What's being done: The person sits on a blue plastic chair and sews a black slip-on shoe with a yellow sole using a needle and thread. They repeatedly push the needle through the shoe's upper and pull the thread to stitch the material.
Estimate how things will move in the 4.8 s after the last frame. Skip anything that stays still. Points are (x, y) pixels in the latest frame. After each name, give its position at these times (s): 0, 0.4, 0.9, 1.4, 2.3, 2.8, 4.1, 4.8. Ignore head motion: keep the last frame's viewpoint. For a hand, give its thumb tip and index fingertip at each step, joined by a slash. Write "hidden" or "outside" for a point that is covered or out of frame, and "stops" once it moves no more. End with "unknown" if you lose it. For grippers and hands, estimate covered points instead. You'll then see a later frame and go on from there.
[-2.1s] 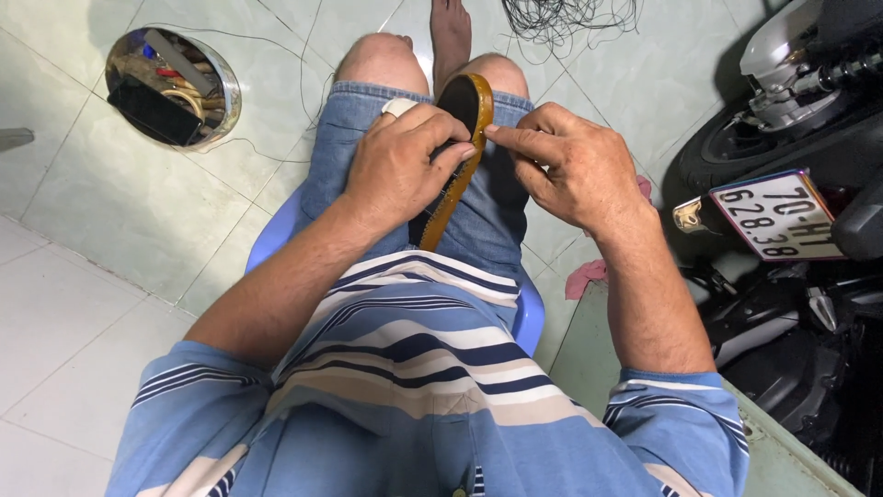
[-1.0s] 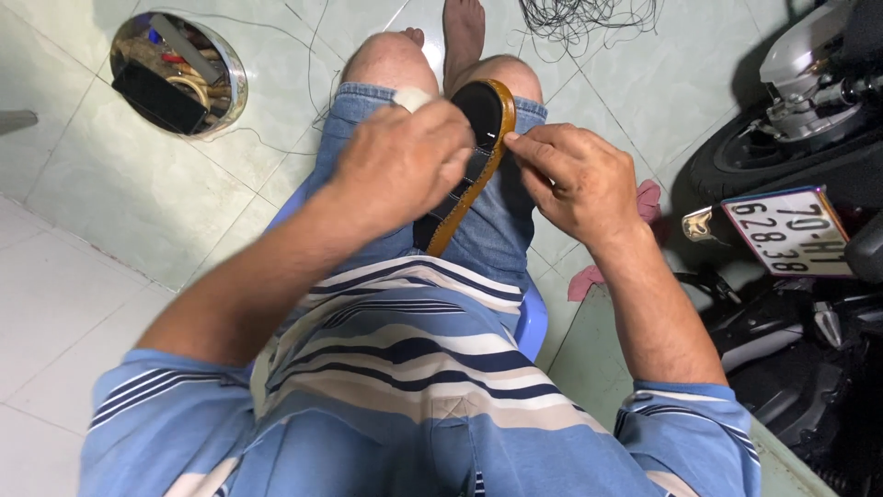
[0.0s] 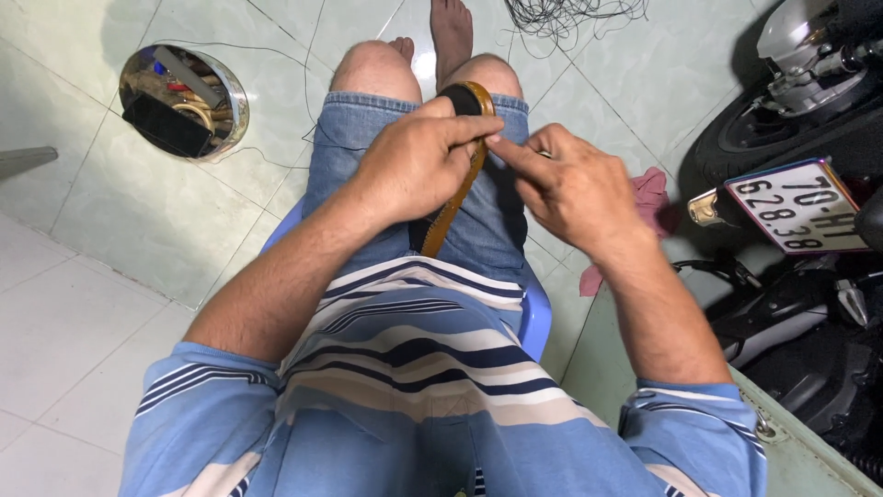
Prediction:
black sandal with yellow sole: (455, 173) (440, 169) (442, 171) (443, 173) (437, 171) (442, 182) (440, 175) (453, 180)
wooden-handled stitching awl: (541, 152) (557, 157) (557, 139) (516, 164) (671, 122) (518, 151) (475, 259) (533, 199)
black stitching thread strand: hidden (495, 140) (501, 137) (482, 153) (493, 145) (477, 139) (436, 244) (460, 272)
left hand: (464, 149)/(496, 127) (431, 130)/(452, 102) (441, 148)/(455, 123) (433, 157)/(449, 127) (428, 140)/(421, 153) (411, 175)/(430, 186) (360, 166)/(372, 163) (465, 197)/(472, 123)
right hand: (528, 167)/(505, 140) (521, 175)/(531, 114) (542, 131)/(532, 110) (490, 165)/(491, 157) (701, 66)/(704, 58) (480, 143)/(479, 137) (435, 267)/(433, 259) (513, 204)/(501, 173)

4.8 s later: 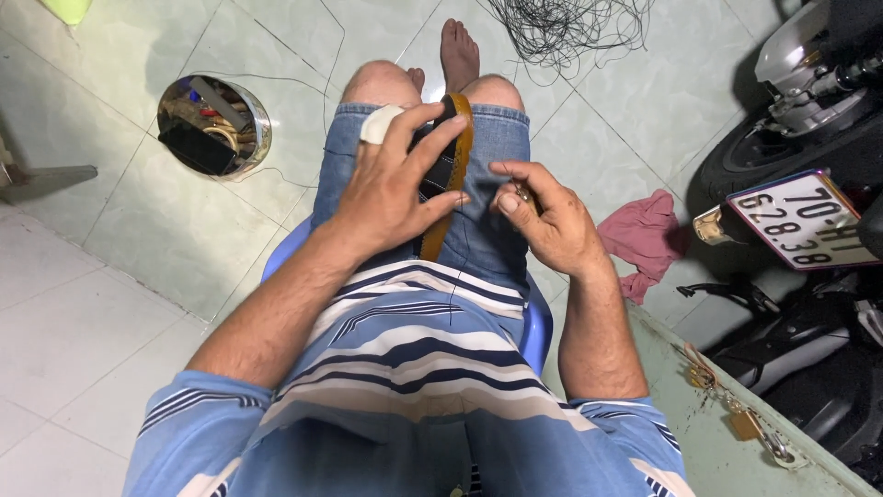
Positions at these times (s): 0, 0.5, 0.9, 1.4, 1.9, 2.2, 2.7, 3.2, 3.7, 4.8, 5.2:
black sandal with yellow sole: (446, 174) (443, 171) (443, 165) (445, 139) (437, 138) (439, 152) (449, 170) (439, 176) (444, 176) (437, 189) (419, 189)
wooden-handled stitching awl: (521, 195) (509, 160) (510, 157) (508, 161) (505, 165) (504, 168) (509, 172) (508, 173) (508, 174) (652, 194) (717, 203)
black stitching thread strand: (455, 269) (442, 284) (442, 284) (442, 284) (442, 284) (440, 285) hidden hidden hidden (500, 137) (571, 114)
left hand: (458, 193)/(462, 120) (459, 165)/(453, 144) (454, 158)/(458, 145) (464, 160)/(473, 143) (454, 163)/(460, 142) (448, 189)/(453, 170) (440, 180)/(440, 157) (429, 154)/(439, 154) (442, 151)/(455, 131) (467, 177)/(474, 119) (416, 141)/(418, 136)
right hand: (501, 198)/(492, 171) (501, 161)/(478, 144) (508, 155)/(481, 142) (507, 154)/(487, 144) (487, 144)/(473, 140) (484, 152)/(470, 144) (489, 159)/(477, 147) (484, 160)/(472, 145) (480, 161)/(472, 141) (519, 151)/(545, 93) (784, 147)/(832, 103)

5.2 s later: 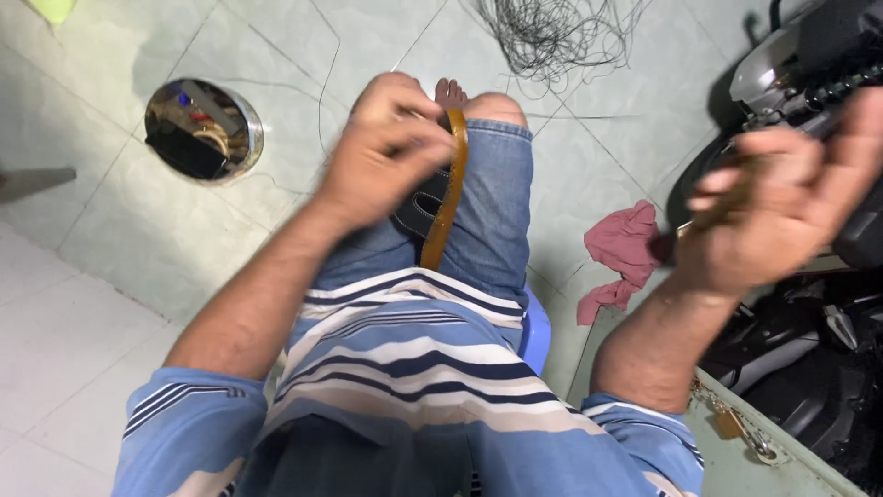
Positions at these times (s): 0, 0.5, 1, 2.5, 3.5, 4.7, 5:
black sandal with yellow sole: (439, 191) (445, 179) (426, 178) (426, 187) (425, 178) stops
wooden-handled stitching awl: (724, 207) (530, 174) (473, 149) (485, 158) (480, 154) (467, 149) (464, 148)
left hand: (437, 143)/(439, 138) (468, 194)/(440, 93) (437, 172)/(430, 87) (446, 175)/(443, 94) (406, 161)/(405, 107) (410, 155)/(423, 141) (412, 140)/(405, 116)
right hand: (789, 156)/(834, 117) (517, 181)/(502, 157) (483, 157)/(459, 139) (460, 151)/(452, 142) (455, 156)/(457, 137) (452, 154)/(447, 136) (454, 158)/(450, 134)

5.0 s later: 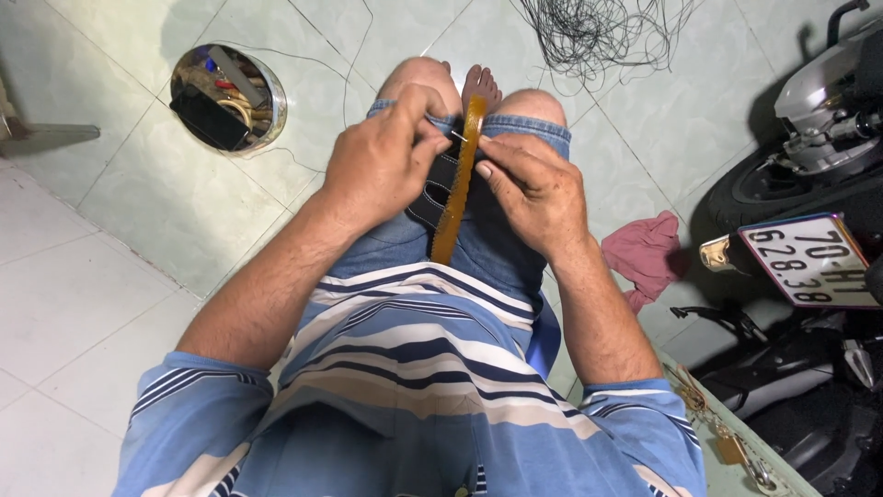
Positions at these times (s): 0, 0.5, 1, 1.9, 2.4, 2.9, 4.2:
black sandal with yellow sole: (450, 182) (457, 187) (457, 184) (462, 186) (457, 197) (467, 166) (454, 135)
wooden-handled stitching awl: (494, 155) hidden hidden hidden hidden (483, 206) (523, 235)
black stitching thread strand: hidden hidden hidden hidden (625, 192) (605, 176) hidden
left hand: (441, 141)/(436, 117) (447, 169)/(499, 130) (489, 180)/(485, 134) (487, 173)/(491, 143) (478, 178)/(483, 107) (396, 171)/(400, 137) (448, 218)/(441, 162)
right hand: (483, 163)/(481, 139) (510, 199)/(485, 155) (546, 183)/(541, 134) (524, 143)/(524, 108) (798, 221)/(809, 172) (453, 205)/(510, 142) (493, 232)/(497, 196)

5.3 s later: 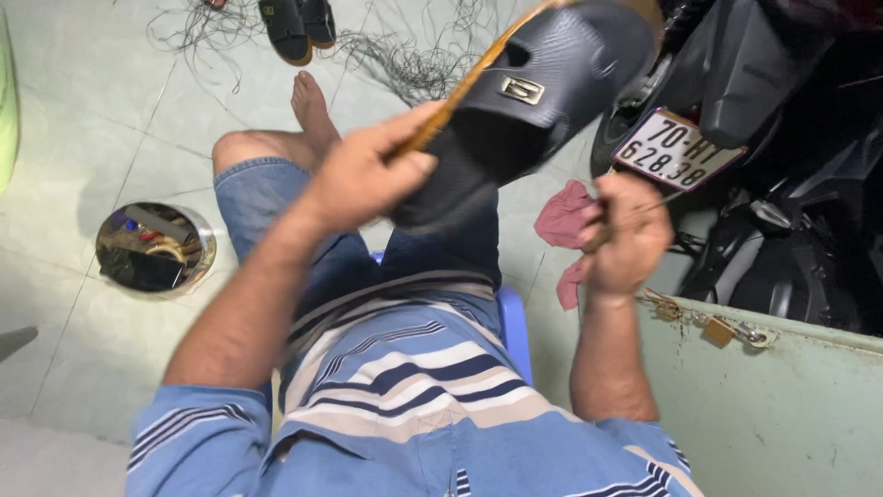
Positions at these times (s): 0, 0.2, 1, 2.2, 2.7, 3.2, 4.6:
black sandal with yellow sole: (517, 108) (452, 187) (391, 195) (400, 176) stops
wooden-handled stitching awl: (607, 231) (611, 200) (371, 147) (434, 110) (443, 110) hidden (425, 100)
left hand: (432, 163)/(444, 104) (368, 192)/(393, 150) (403, 228)/(380, 170) (421, 184)/(406, 116) (426, 181)/(414, 115) stops
right hand: (621, 189)/(607, 183) (616, 176)/(615, 133) (377, 152)/(379, 153) (447, 161)/(430, 147) (460, 163)/(434, 146) (453, 162)/(431, 144) (445, 149)/(430, 142)

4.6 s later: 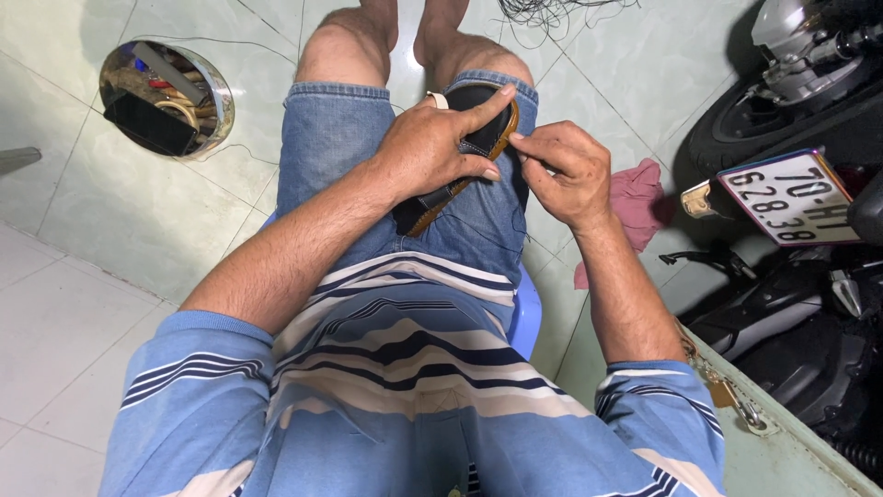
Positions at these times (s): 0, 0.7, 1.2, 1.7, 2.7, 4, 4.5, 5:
black sandal with yellow sole: (462, 152) (445, 178) (417, 310) (413, 340) (369, 204) (399, 196) stops
wooden-handled stitching awl: (541, 163) (530, 188) (424, 323) stops
tangled bundle of black thread: (541, 11) (541, 11) outside (516, 12) (521, 160) (513, 85) stops
left hand: (499, 176)/(512, 89) (456, 192)/(442, 96) (415, 346)/(404, 297) (408, 379)/(419, 299) (349, 225)/(343, 163) unknown
right hand: (530, 151)/(515, 140) (529, 175)/(520, 158) (514, 74)/(513, 73) (485, 88)/(485, 83) (722, 155)/(725, 149) (608, 117)/(597, 93) (360, 74)/(377, 73) (844, 163)/(839, 172)

